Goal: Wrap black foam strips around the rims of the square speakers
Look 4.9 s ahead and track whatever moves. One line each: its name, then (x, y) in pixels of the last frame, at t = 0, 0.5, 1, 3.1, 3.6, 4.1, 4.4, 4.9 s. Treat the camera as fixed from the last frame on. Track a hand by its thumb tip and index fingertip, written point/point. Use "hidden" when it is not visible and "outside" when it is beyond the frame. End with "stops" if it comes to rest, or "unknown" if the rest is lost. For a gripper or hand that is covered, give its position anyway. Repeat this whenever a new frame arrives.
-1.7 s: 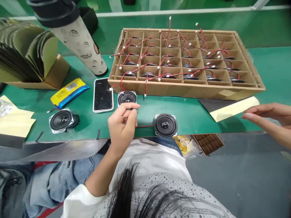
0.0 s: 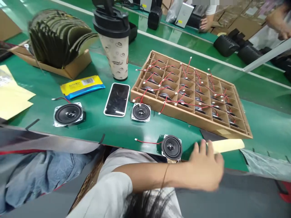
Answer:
square speaker with red wire: (141, 112) (144, 112) (143, 134) hidden (150, 125) stops
black foam strip: hidden hidden (181, 152) hidden hidden (168, 95) (154, 97) (148, 101)
left hand: (219, 175)/(218, 155) (139, 110)/(138, 106) (138, 134)/(133, 129) unknown

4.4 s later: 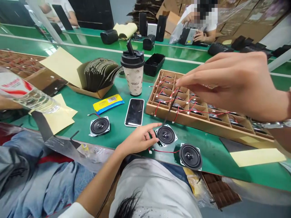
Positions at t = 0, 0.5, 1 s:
black foam strip: (170, 108) (165, 111) (159, 110)
left hand: (159, 140)/(162, 128) (158, 138)/(157, 143) (158, 138)/(155, 143)
right hand: (191, 85)/(182, 91) (184, 84)/(170, 88) unknown

